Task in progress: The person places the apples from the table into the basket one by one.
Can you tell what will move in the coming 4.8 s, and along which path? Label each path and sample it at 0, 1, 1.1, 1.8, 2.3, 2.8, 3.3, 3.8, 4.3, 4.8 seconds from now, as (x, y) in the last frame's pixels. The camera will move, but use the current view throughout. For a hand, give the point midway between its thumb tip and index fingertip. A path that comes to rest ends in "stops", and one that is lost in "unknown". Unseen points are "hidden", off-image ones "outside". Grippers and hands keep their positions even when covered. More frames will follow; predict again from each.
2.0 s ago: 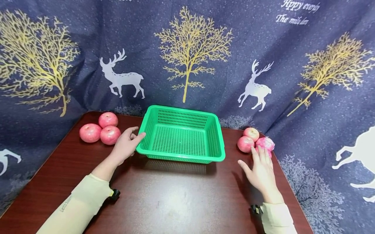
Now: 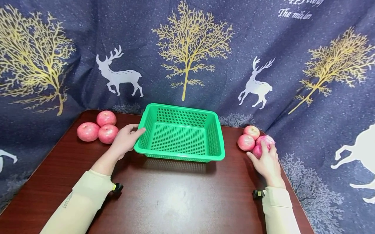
dark pink apple: (261, 153) (260, 152) (260, 152) (259, 152) (260, 152) (259, 151) (257, 148) (249, 145) (245, 142) (242, 139)
right hand: (255, 147) (258, 149) (258, 149) (258, 149) (258, 149) (258, 147) (255, 144) (247, 141) (242, 139) (238, 135)

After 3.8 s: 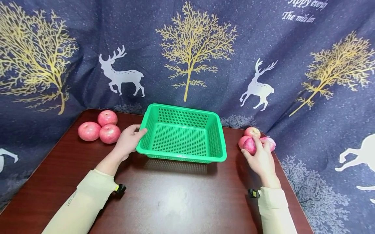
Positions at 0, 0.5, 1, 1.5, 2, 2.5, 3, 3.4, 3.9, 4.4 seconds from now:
dark pink apple: (251, 147) (247, 143) (244, 140) (239, 136) (233, 133) (227, 131) (222, 129) (218, 127) (215, 124) (213, 123)
right hand: (249, 143) (244, 140) (240, 137) (235, 132) (229, 129) (223, 128) (216, 126) (213, 124) (210, 122) (207, 120)

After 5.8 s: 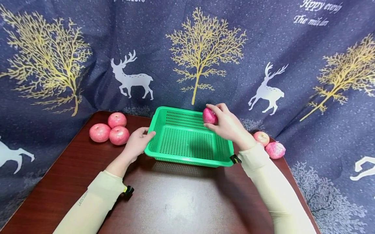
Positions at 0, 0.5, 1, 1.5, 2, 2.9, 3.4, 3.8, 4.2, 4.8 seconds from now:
dark pink apple: (211, 116) (202, 119) (194, 121) (186, 123) (180, 122) (171, 124) (169, 125) (169, 125) stops
right hand: (204, 115) (197, 118) (188, 121) (180, 123) (174, 122) (166, 124) (164, 125) (164, 126) stops

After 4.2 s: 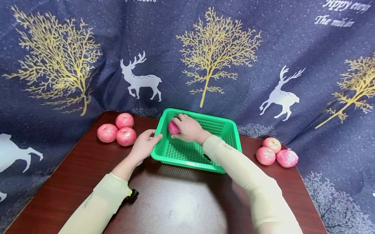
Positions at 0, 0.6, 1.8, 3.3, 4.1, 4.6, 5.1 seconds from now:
right hand: (170, 128) (169, 129) (170, 130) (190, 125) (213, 120) (225, 122) (237, 128)

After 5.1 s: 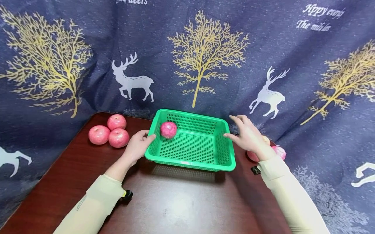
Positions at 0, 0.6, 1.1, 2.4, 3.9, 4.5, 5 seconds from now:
right hand: (228, 126) (237, 133) (245, 139) (250, 150) stops

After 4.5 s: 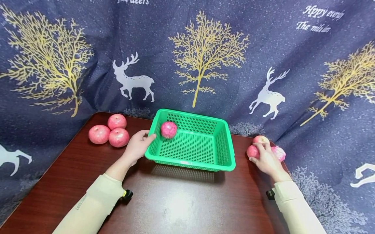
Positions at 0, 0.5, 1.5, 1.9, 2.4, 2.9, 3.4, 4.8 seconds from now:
light red apple: (254, 153) (253, 152) (252, 151) (252, 148) (251, 144) (249, 139) (247, 135) (232, 124)
right hand: (252, 151) (251, 150) (250, 150) (250, 147) (249, 143) (247, 138) (244, 134) (229, 124)

